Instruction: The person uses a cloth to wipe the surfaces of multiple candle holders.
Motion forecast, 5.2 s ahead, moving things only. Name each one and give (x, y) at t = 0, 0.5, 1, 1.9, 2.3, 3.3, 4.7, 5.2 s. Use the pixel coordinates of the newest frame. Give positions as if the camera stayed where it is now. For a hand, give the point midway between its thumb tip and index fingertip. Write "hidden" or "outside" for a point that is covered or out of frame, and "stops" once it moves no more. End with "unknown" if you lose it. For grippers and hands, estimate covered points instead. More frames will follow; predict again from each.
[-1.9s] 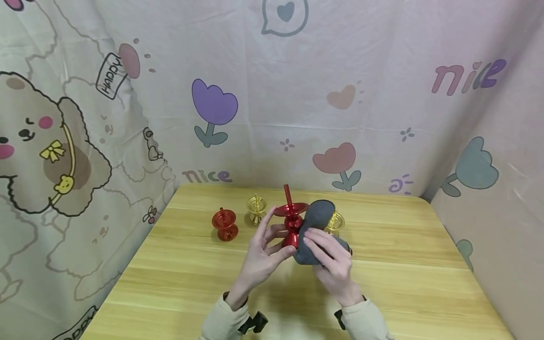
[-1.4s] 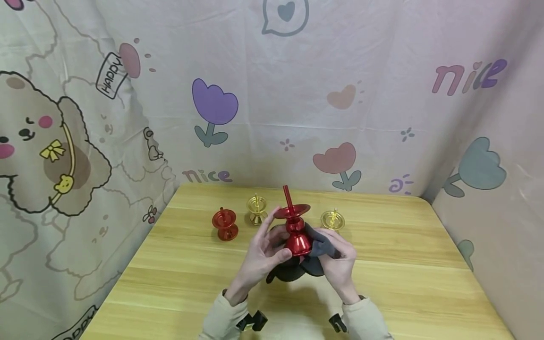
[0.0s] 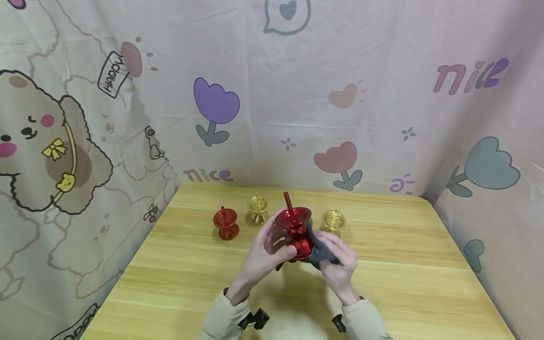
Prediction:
shiny red candle holder: (297, 231) (291, 235) (292, 221) (298, 215) (300, 217) (305, 215) stops
dark gray cloth: (316, 249) (311, 255) (320, 263) (323, 267) (322, 266) stops
left hand: (288, 228) (283, 226) (283, 213) (293, 210) (296, 215) (257, 208) (252, 205) (253, 206)
right hand: (313, 245) (307, 248) (328, 247) (335, 248) (335, 248) (331, 247) (328, 246) (335, 242)

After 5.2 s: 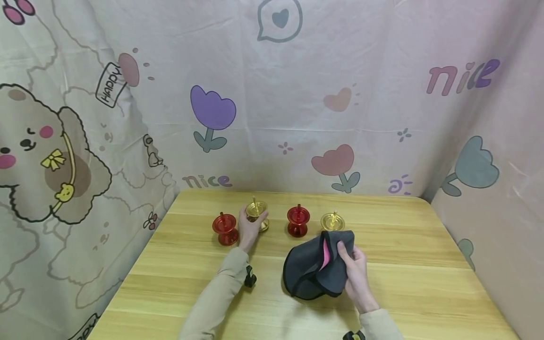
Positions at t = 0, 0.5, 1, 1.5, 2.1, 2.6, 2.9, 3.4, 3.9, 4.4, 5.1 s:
gold candle holder: (258, 215) (267, 227) (287, 245) (287, 246) (287, 251) stops
dark gray cloth: (319, 266) (319, 252) (314, 253) (309, 254) (308, 259) stops
left hand: (251, 210) (263, 218) (287, 234) (292, 240) (296, 249) (300, 249) (296, 248) (295, 246) (299, 252) stops

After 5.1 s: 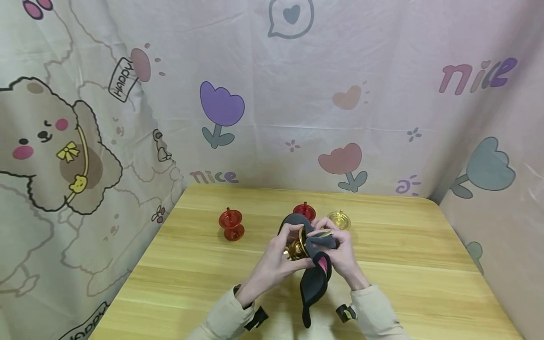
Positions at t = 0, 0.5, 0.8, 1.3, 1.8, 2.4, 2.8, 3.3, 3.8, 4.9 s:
gold candle holder: (296, 248) (294, 246) (296, 245) (291, 246) (294, 248) (304, 246) (306, 244) (306, 246) (309, 247) (309, 241)
dark gray cloth: (316, 258) (316, 256) (317, 255) (316, 259) (312, 253) (320, 247) (324, 246) (323, 248) (326, 249) (323, 245)
left hand: (307, 247) (303, 245) (304, 244) (297, 240) (299, 240) (299, 238) (299, 249) (297, 251) (297, 248) (295, 240)
right hand: (304, 241) (305, 238) (310, 233) (310, 251) (311, 252) (318, 241) (319, 239) (319, 243) (320, 242) (319, 235)

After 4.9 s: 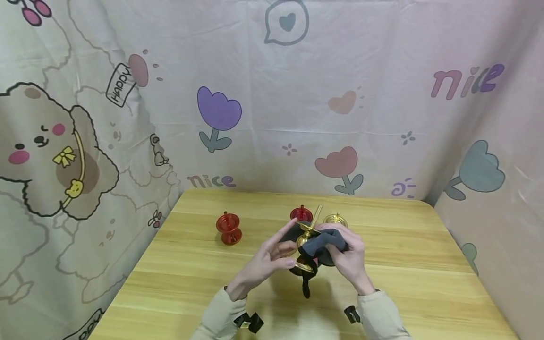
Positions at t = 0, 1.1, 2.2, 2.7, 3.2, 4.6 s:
gold candle holder: (306, 243) (306, 242) (309, 244) (303, 234) (298, 228) (303, 232)
left hand: (292, 242) (292, 242) (296, 245) (296, 236) (291, 230) (292, 236)
right hand: (316, 237) (316, 236) (319, 237) (320, 224) (321, 228) (314, 238)

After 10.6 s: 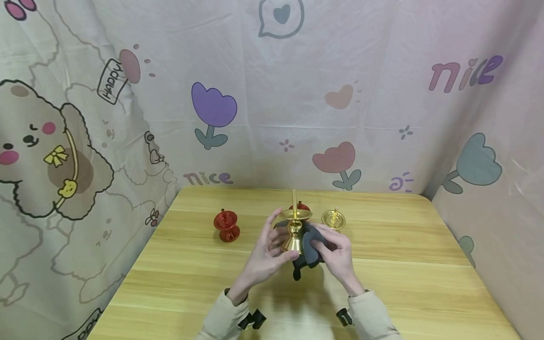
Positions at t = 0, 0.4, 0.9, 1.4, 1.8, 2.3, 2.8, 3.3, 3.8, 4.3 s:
right hand: (305, 237) (301, 249) (305, 244) stops

